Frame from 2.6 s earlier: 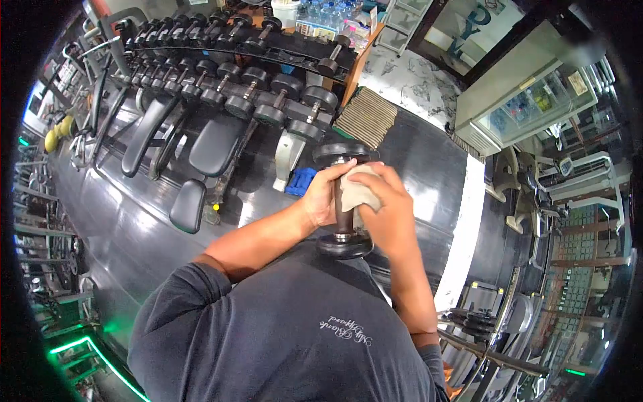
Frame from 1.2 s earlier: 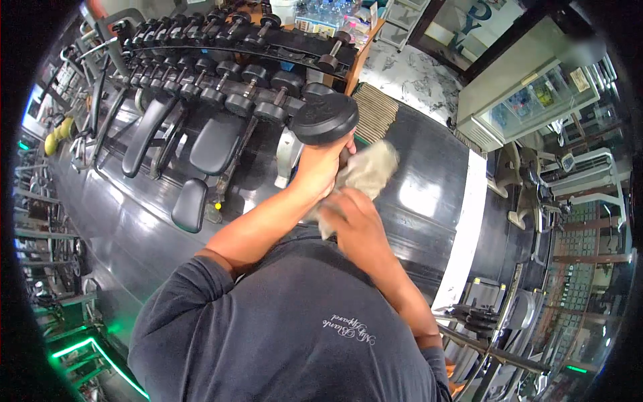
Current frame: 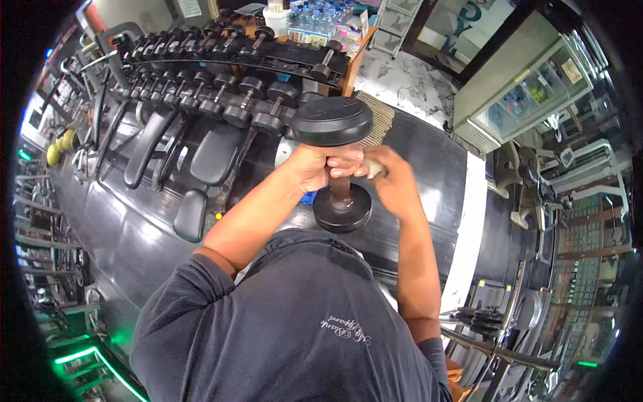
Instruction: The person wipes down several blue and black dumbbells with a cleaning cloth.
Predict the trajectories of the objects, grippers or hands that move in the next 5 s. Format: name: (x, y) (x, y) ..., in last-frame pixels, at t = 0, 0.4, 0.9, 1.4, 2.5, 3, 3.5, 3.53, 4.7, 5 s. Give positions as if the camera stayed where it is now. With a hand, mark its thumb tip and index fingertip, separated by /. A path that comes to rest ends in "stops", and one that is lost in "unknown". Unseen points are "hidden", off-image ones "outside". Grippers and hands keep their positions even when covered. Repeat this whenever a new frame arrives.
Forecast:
beige cleaning cloth: (374, 168) (373, 184) (348, 173) (330, 172) (431, 228) (441, 155) (465, 111) (466, 108) (396, 33) (401, 32)
black dumbbell with dark handle: (338, 173) (331, 173) (307, 172) (309, 168) (328, 172) (351, 146) (395, 116) (397, 117) (291, 51) (284, 58)
left hand: (358, 151)/(346, 151) (326, 141)/(309, 152) (298, 146)/(290, 162) (299, 143)/(291, 159) (325, 145)/(316, 159) (366, 125)/(361, 127) (409, 99)/(408, 100) (410, 98)/(409, 99) (307, 39)/(302, 38) (298, 48)/(292, 49)
right hand: (375, 179)/(364, 162) (377, 189)/(372, 178) (345, 207)/(336, 177) (337, 208)/(322, 192) (435, 224)/(438, 216) (446, 153)/(445, 151) (467, 108)/(465, 106) (467, 104)/(465, 102) (397, 30)/(396, 31) (402, 29)/(402, 32)

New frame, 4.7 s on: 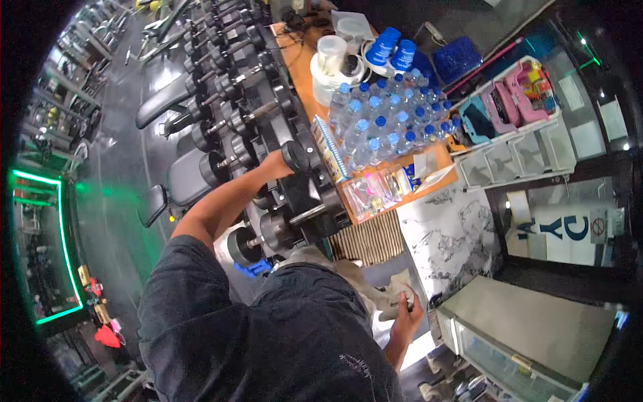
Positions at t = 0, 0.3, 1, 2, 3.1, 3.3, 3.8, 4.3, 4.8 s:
beige cleaning cloth: (396, 294) (410, 294) (408, 267) (360, 312) (235, 373) (219, 368) (226, 364) (252, 307) (269, 305)
black dumbbell with dark handle: (276, 166) (283, 153) (279, 157) stops
left hand: (299, 172)/(300, 159) (299, 159)/(297, 150) (292, 165)/(289, 150) (273, 372)/(263, 369) (219, 398)/(217, 394) (202, 390)/(200, 386) (176, 345)/(175, 339) (239, 287)/(237, 283) (268, 280)/(264, 276)
right hand: (402, 295)/(405, 288) (416, 294)/(417, 291) (414, 267)/(419, 263) (359, 305)/(352, 297) (222, 368)/(222, 362) (208, 361)/(209, 356) (225, 357)/(227, 352) (255, 302)/(256, 301) (269, 299)/(273, 300)

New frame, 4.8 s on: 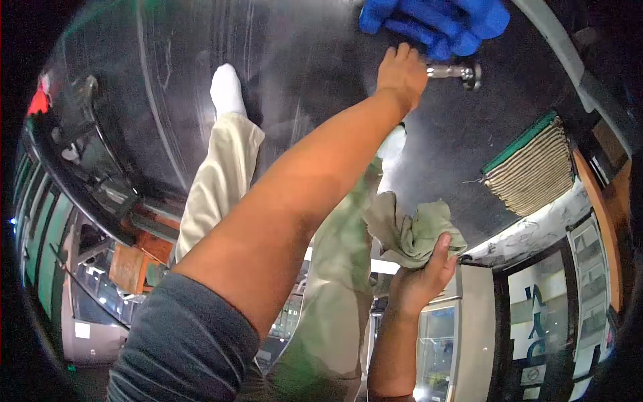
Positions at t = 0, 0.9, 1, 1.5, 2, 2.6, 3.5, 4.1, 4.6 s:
beige cleaning cloth: (412, 231) (409, 295) (386, 357) hidden hidden hidden hidden hidden hidden
black dumbbell with chrome handle: (438, 71) (328, 145) (289, 208) hidden hidden hidden hidden hidden hidden
left hand: (412, 88)/(413, 66) (353, 172)/(348, 149) (314, 229)/(309, 204) unknown
right hand: (449, 238)/(442, 224) (426, 303)/(423, 283) (404, 369)/(403, 344) unknown

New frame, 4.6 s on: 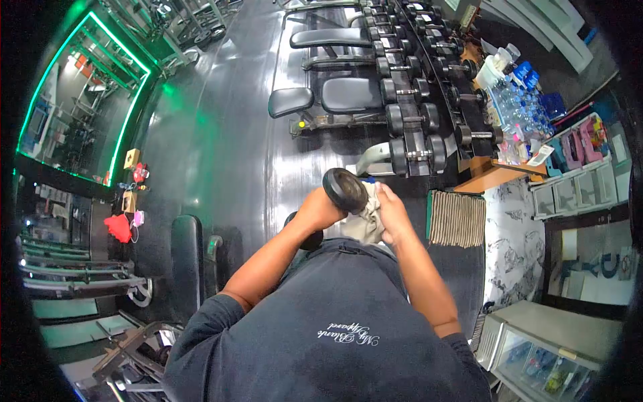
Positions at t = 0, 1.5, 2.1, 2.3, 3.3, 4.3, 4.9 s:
beige cleaning cloth: (364, 219) (348, 220) (344, 195) (348, 201) (340, 188) (340, 199) (314, 204)
black dumbbell with chrome handle: (323, 210) (322, 189) (312, 189) (318, 198) (305, 193) (296, 192) (286, 200)
left hand: (348, 211)/(346, 198) (343, 192)/(340, 177) (329, 166)/(316, 174) (336, 184)/(329, 178) (311, 163)/(306, 178) (283, 175)/(281, 190) (277, 178)/(272, 192)
right hand: (378, 183)/(367, 184) (369, 180)/(353, 176) (346, 207)/(342, 191) (344, 203)/(338, 192) (342, 206)/(341, 192) (334, 206)/(331, 185) (307, 210)/(311, 193)

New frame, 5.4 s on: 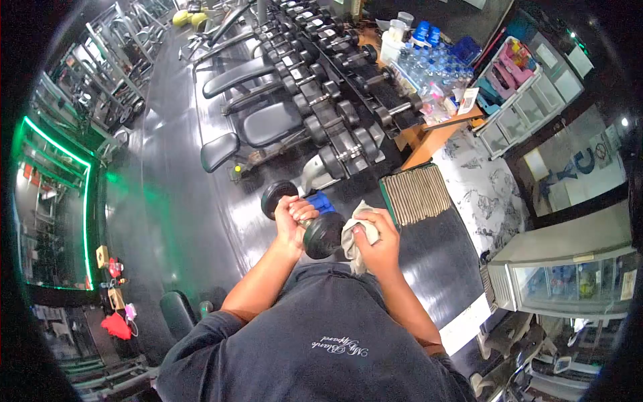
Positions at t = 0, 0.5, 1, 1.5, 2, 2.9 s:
beige cleaning cloth: (358, 235) (467, 215) (482, 162) (477, 114) (483, 122) (485, 122)
black dumbbell with chrome handle: (302, 218) (386, 192) (395, 132) (389, 78) (391, 91) (392, 88)
left hand: (293, 196)/(287, 211) (399, 181)/(394, 183) (413, 134)/(408, 136) (400, 81)/(393, 81) (400, 94)/(394, 92) (398, 93)/(395, 85)
right hand: (357, 229)/(360, 218) (472, 206)/(473, 200) (488, 154)/(489, 151) (483, 111)/(484, 110) (489, 119)/(490, 122) (492, 118)/(492, 121)

